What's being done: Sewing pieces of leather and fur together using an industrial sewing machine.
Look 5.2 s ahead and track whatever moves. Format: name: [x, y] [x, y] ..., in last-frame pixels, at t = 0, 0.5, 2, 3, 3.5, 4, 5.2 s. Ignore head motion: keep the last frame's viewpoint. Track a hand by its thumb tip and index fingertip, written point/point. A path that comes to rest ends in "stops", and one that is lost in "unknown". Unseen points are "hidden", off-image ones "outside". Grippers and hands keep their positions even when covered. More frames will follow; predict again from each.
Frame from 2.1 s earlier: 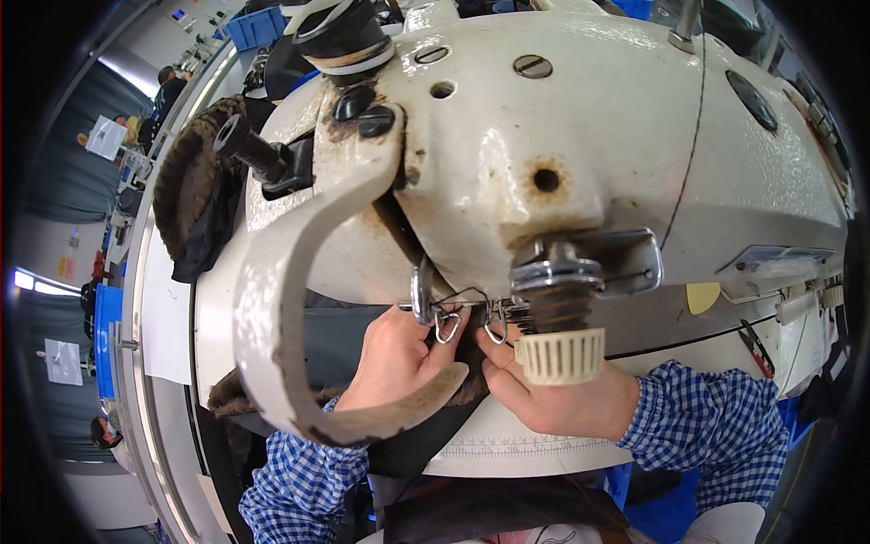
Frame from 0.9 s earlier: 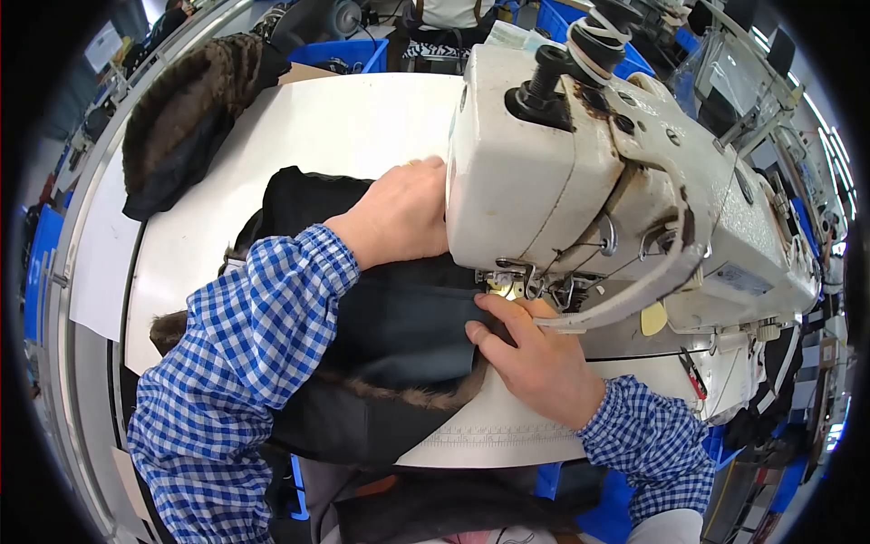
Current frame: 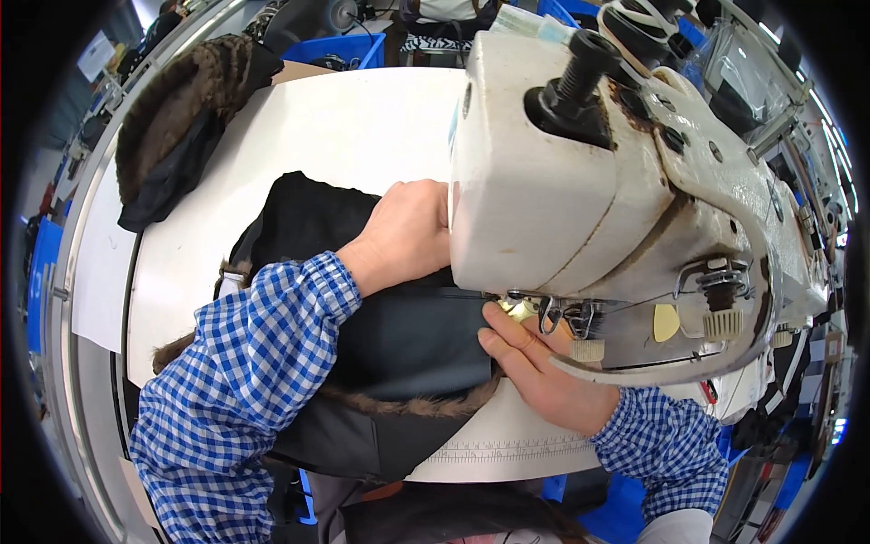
black leather hat with brown fur trim: [383, 333] [382, 320] [318, 302] [339, 302] [348, 305] [358, 299] [342, 302]
left hand: [467, 235]/[455, 226] [436, 230]/[452, 190] [429, 348]/[449, 318] [430, 372]/[457, 335] [444, 362]/[467, 332] [463, 376]/[483, 335] [446, 367]/[473, 338]
right hand: [519, 361]/[492, 333] [497, 356]/[478, 329] [492, 363]/[469, 336] [592, 309]/[584, 292] [515, 316]/[515, 301] [521, 322]/[514, 306] [538, 310]/[540, 293]

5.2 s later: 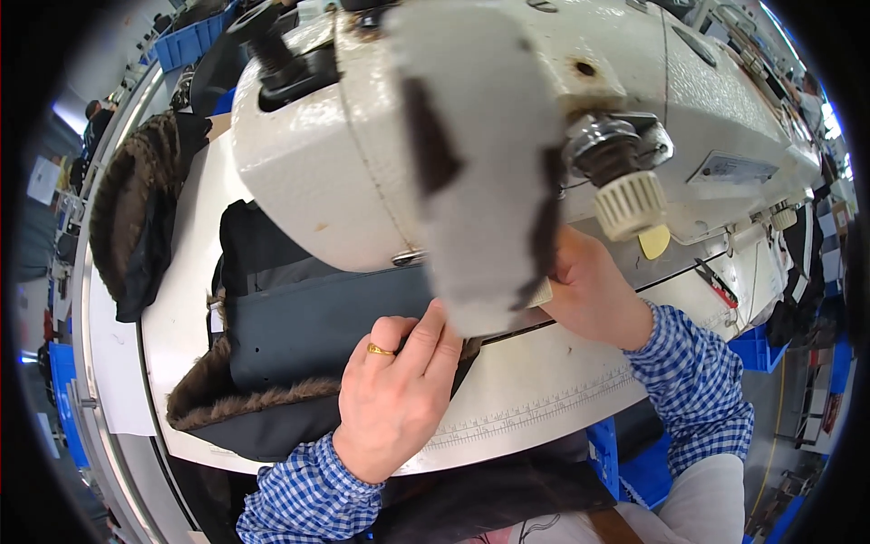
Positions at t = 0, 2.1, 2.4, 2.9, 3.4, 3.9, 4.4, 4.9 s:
black leather hat with brown fur trim: [319, 324] [317, 326] [326, 322] [334, 317] [337, 314] [329, 317] [308, 342] [279, 350]
left hand: [438, 353]/[453, 318] [443, 353]/[447, 321] [453, 350]/[456, 324] [455, 358]/[461, 317] [459, 360]/[464, 316] [462, 344]/[456, 312] [377, 294]/[368, 296] [398, 324]/[395, 292]
right hand: [510, 271]/[506, 253] [479, 290]/[495, 287] [466, 295]/[493, 295] [481, 294]/[483, 279] [485, 291]/[481, 276] [530, 264]/[532, 250] [461, 351]/[431, 324] [466, 333]/[438, 291]

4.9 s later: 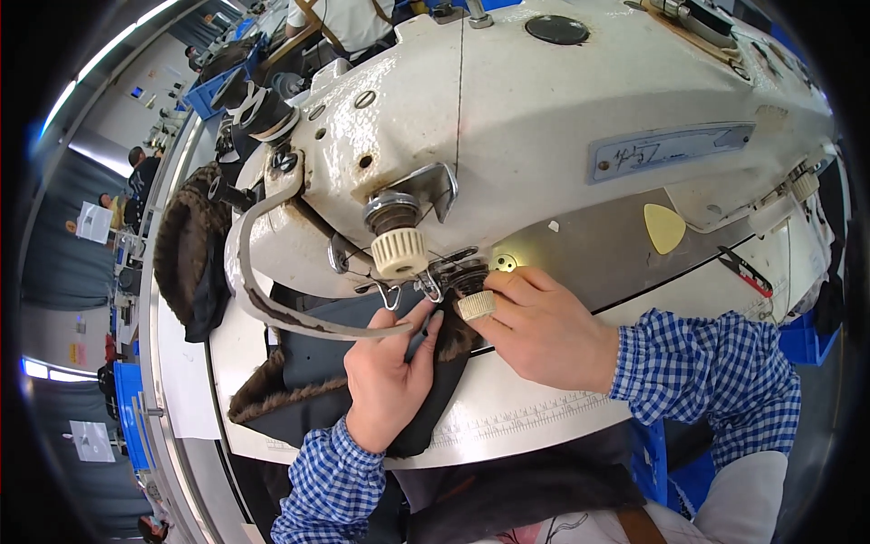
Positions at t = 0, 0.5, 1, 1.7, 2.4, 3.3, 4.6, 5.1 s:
black leather hat with brown fur trim: [330, 356] [329, 343] [335, 354] [329, 350] [327, 370] [337, 348] [335, 307] [348, 312]
left hand: [436, 331]/[431, 303] [434, 355]/[456, 308] [440, 352]/[461, 304] [436, 366]/[455, 322] [437, 360]/[453, 320] [440, 365]/[467, 321] [446, 326]/[463, 298] [440, 327]/[462, 288]
right hand: [497, 337]/[469, 300] [488, 380]/[470, 346] [494, 369]/[476, 339] [511, 349]/[483, 319] [502, 360]/[484, 332] [503, 368]/[494, 345] [506, 342]/[482, 313] [502, 331]/[486, 313]

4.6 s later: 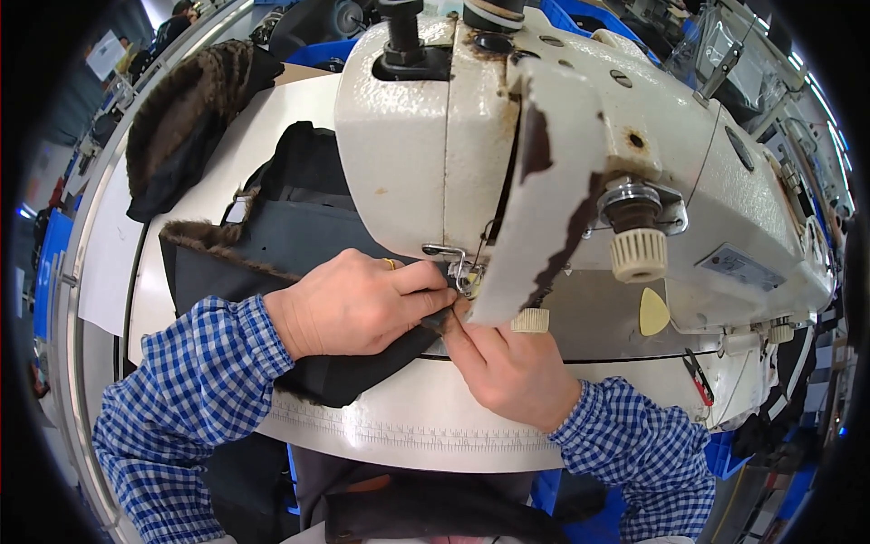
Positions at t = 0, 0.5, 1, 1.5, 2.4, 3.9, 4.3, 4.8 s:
black leather hat with brown fur trim: [310, 245] [321, 256] [317, 251] [322, 246] [318, 252] [316, 286] [317, 296] [309, 308]
left hand: [418, 315]/[447, 294] [410, 312]/[451, 283] [412, 312]/[446, 286] [405, 299]/[450, 272] [402, 290]/[452, 267] [397, 366]/[422, 326] [401, 371]/[433, 324] [334, 397]/[331, 341]
right hand: [470, 354]/[460, 316] [469, 341]/[464, 318] [468, 341]/[462, 317] [467, 325]/[464, 309] [471, 322]/[467, 307] [461, 380]/[446, 351] [474, 362]/[462, 343] [410, 363]/[392, 299]

